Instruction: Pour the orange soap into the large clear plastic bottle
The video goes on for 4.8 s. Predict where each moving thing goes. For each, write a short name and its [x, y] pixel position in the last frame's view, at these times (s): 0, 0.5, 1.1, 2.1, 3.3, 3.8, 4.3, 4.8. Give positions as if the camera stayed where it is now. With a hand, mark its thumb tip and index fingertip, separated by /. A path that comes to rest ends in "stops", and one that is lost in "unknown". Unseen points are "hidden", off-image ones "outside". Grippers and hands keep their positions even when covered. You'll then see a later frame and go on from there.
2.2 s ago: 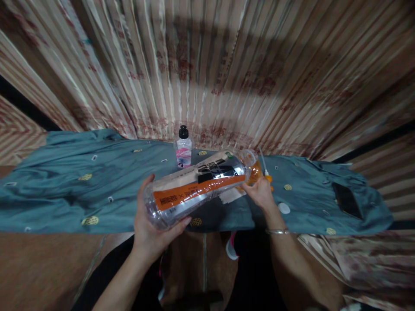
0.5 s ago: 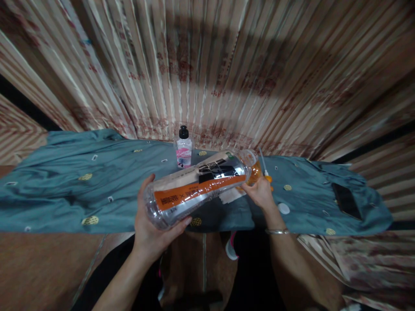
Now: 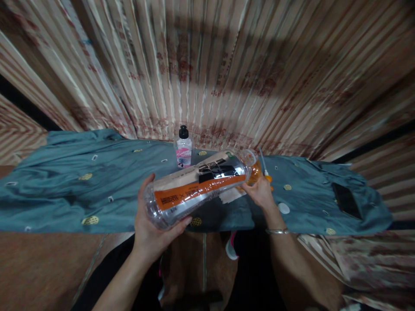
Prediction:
large clear plastic bottle with orange label: [197, 187] [197, 186] [196, 186] [195, 186] [196, 183] [196, 182] [192, 189] [191, 193]
left hand: [191, 212]/[155, 175] [188, 213]/[155, 175] [187, 214]/[154, 174] [182, 214]/[153, 176] [189, 209]/[156, 175] [184, 207]/[156, 172] [179, 214]/[149, 175] [181, 216]/[147, 178]

